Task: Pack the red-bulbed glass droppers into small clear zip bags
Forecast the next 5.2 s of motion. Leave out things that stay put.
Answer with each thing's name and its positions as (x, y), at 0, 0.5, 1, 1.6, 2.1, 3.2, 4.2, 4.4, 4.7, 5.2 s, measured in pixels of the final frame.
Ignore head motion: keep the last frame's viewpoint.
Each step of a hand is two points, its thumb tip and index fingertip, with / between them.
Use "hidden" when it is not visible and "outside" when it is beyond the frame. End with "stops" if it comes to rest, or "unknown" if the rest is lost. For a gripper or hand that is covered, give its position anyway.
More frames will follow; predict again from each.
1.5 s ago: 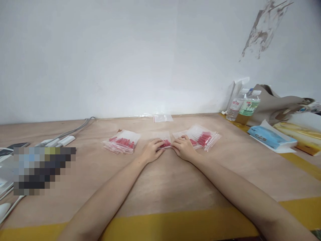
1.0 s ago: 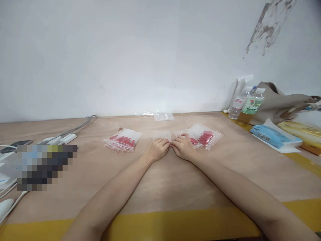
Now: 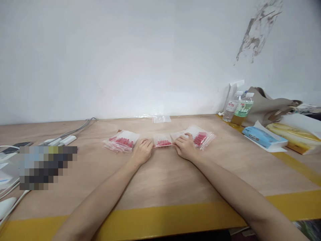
clear zip bag of red droppers: (162, 140) (173, 131) (189, 134) (190, 135) (190, 135) (190, 135) hidden hidden hidden hidden
clear zip bag of red droppers: (125, 139) (125, 139) (127, 139) (155, 141) (160, 143) (160, 140) (171, 137) (187, 130) (192, 133) (191, 132)
clear zip bag of red droppers: hidden hidden hidden (123, 139) (123, 139) (123, 139) (123, 139) (126, 140) (132, 142) (158, 142)
left hand: (153, 145)/(154, 149) (145, 142)/(142, 134) (131, 140)/(127, 134) (157, 147)/(157, 142) (158, 153)/(162, 145) (166, 147)/(168, 148) (140, 148)/(139, 142) (135, 149)/(129, 139) (142, 154)/(138, 143) (158, 155)/(156, 141)
right hand: (175, 144)/(174, 145) (182, 136)/(176, 134) (180, 142)/(179, 138) (165, 149)/(165, 150) (171, 148)/(168, 150) (169, 147)/(169, 147) (185, 134)/(181, 135) (198, 130)/(194, 130) (208, 136)/(204, 134) (167, 152)/(163, 148)

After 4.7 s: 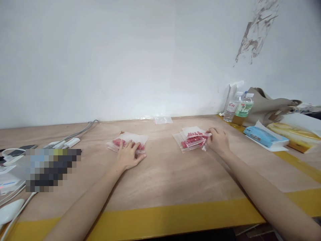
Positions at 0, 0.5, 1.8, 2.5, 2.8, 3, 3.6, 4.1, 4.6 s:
clear zip bag of red droppers: (136, 143) (162, 142) (167, 142) (165, 141) (165, 141) (165, 141) (164, 143) (166, 140) (188, 133)
clear zip bag of red droppers: hidden hidden (134, 146) (134, 146) (134, 146) (134, 146) (134, 146) (132, 145) (148, 143)
left hand: (145, 155)/(142, 144) (161, 156)/(159, 142) (166, 154)/(169, 149) (171, 149)/(172, 150) (171, 150)/(172, 151) (169, 149)/(170, 151) (157, 149)/(156, 153) (154, 150)/(151, 140) (164, 150)/(162, 144)
right hand: (210, 136)/(206, 134) (170, 152)/(166, 148) (177, 148)/(178, 150) (174, 149)/(175, 149) (174, 148)/(173, 149) (174, 148)/(174, 150) (175, 148)/(176, 151) (178, 144)/(175, 144) (200, 136)/(195, 136)

